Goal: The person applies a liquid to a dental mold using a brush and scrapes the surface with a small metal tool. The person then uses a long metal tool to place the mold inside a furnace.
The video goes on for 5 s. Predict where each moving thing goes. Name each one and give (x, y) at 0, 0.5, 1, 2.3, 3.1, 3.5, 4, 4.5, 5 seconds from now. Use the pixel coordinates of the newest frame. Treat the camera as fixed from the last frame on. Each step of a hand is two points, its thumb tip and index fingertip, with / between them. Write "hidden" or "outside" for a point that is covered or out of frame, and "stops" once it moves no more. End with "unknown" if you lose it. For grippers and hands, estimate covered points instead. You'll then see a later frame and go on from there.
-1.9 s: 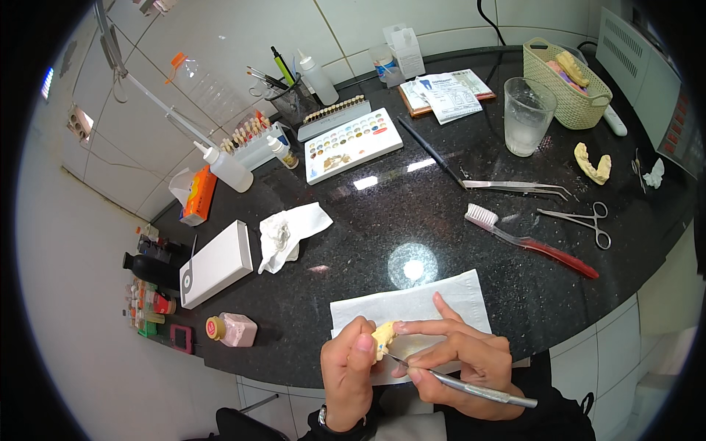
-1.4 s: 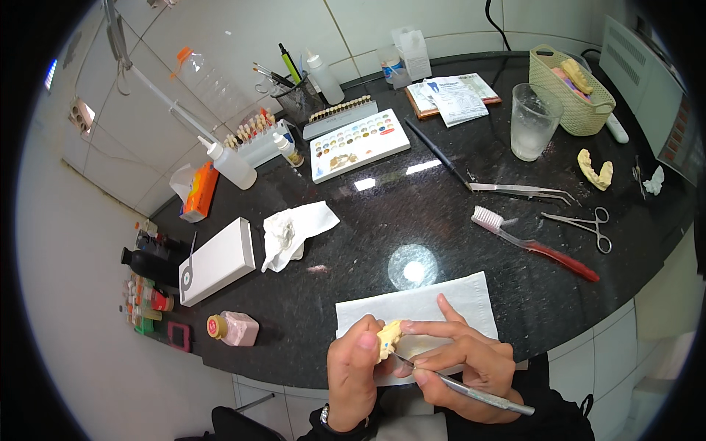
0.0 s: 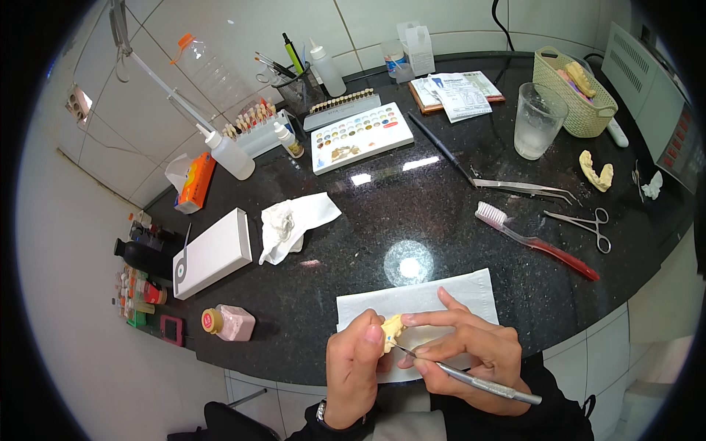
yellow dental mold: (390, 330) (388, 331) (375, 323) (378, 328) (360, 325) (333, 313) (322, 300) (331, 302) (359, 313)
metal scalpel: (472, 380) (462, 389) (452, 382) (540, 368) (533, 365) (568, 285) (609, 286) (613, 278) (611, 298)
red-handled toothbrush: (535, 243) (535, 243) (535, 243) (469, 348) (462, 343) (537, 228) stops
left hand: (371, 324)/(385, 347) (361, 321)/(386, 343) (346, 321)/(379, 343) (345, 313)/(380, 337) (321, 304)/(362, 328) (290, 295)/(338, 322) (288, 294)/(320, 326) (299, 294)/(339, 329) (311, 328)/(379, 325)
right hand: (417, 371)/(424, 361) (411, 370)/(415, 365) (405, 360)/(410, 351) (490, 347)/(477, 333) (489, 340)/(476, 327) (555, 240)/(558, 225) (619, 241)/(601, 206) (596, 232)/(596, 244) (594, 255)/(596, 253)

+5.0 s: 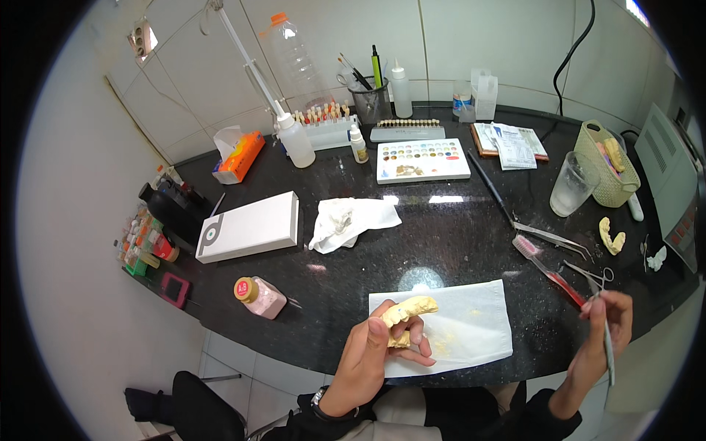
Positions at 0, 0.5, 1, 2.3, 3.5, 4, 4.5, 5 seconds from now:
metal scalpel: (607, 335) (456, 371) (446, 365) (428, 372) (434, 370) (435, 371) (439, 366) (435, 370)
left hand: (368, 314)/(414, 327) (369, 319)/(416, 322) (374, 317)/(416, 313) stops
right hand: (598, 298)/(600, 297) (432, 356)/(445, 346) (421, 356)/(434, 337) (403, 356)/(407, 341) (406, 352)/(413, 342) (402, 354)/(410, 341) (412, 357)/(415, 343) (401, 354)/(411, 340)

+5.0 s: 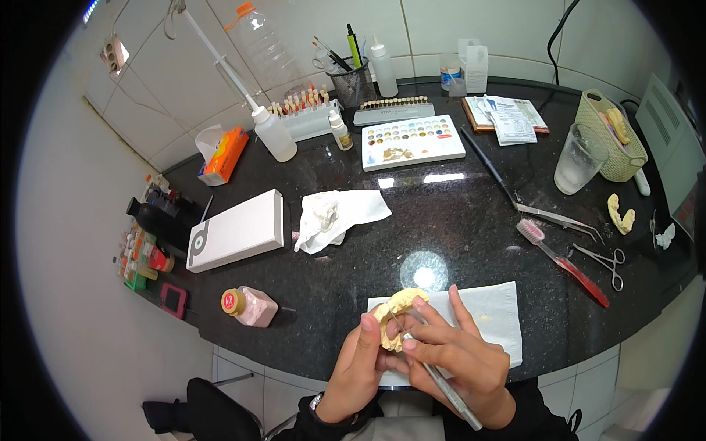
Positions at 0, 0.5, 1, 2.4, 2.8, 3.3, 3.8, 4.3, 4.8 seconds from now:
yellow dental mold: (395, 303) (395, 302) (394, 301) (394, 301) (395, 301) (407, 325) (411, 332) (419, 347) (418, 355)
metal scalpel: (437, 377) (433, 383) (431, 385) (429, 383) (436, 386) (543, 362) (524, 361) (549, 356) (486, 390)
left hand: (360, 316)/(409, 311) (361, 315)/(409, 309) (364, 312)/(411, 310) (367, 315)/(407, 302) (362, 314)/(407, 304) (387, 340)/(422, 314) (399, 357)/(423, 322) (417, 363)/(416, 351) (398, 333)/(404, 358)
right hand: (400, 360)/(408, 348) (401, 363)/(404, 351) (400, 362)/(405, 351) (399, 359)/(405, 350) (404, 364)/(410, 356) (553, 362)/(508, 314) (481, 344)/(478, 321) (541, 335)/(533, 324) (438, 384)/(449, 375)

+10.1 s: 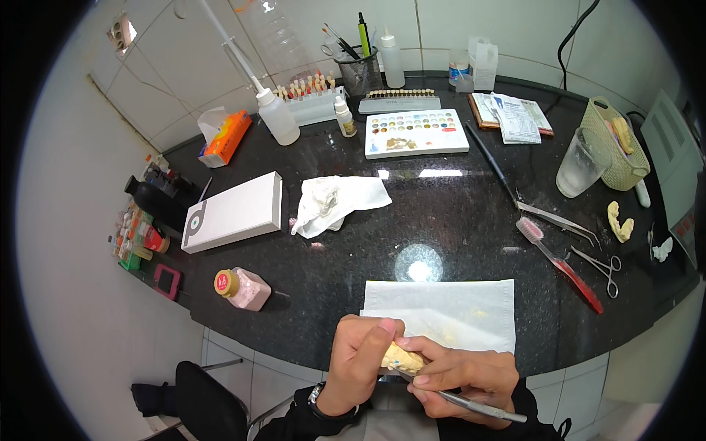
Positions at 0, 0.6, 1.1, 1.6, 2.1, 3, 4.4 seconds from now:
left hand: (389, 325)/(392, 358) (387, 321)/(391, 357) (388, 318)/(394, 356) (391, 326)/(391, 359) (391, 327)/(392, 360) (393, 328)/(388, 363) (408, 325)/(404, 360)
right hand: (410, 390)/(418, 381) (409, 388)/(414, 380) (411, 393)/(420, 379) (412, 392)/(423, 378) (413, 395)/(421, 379) (420, 396)/(430, 384) (433, 395)/(437, 382)

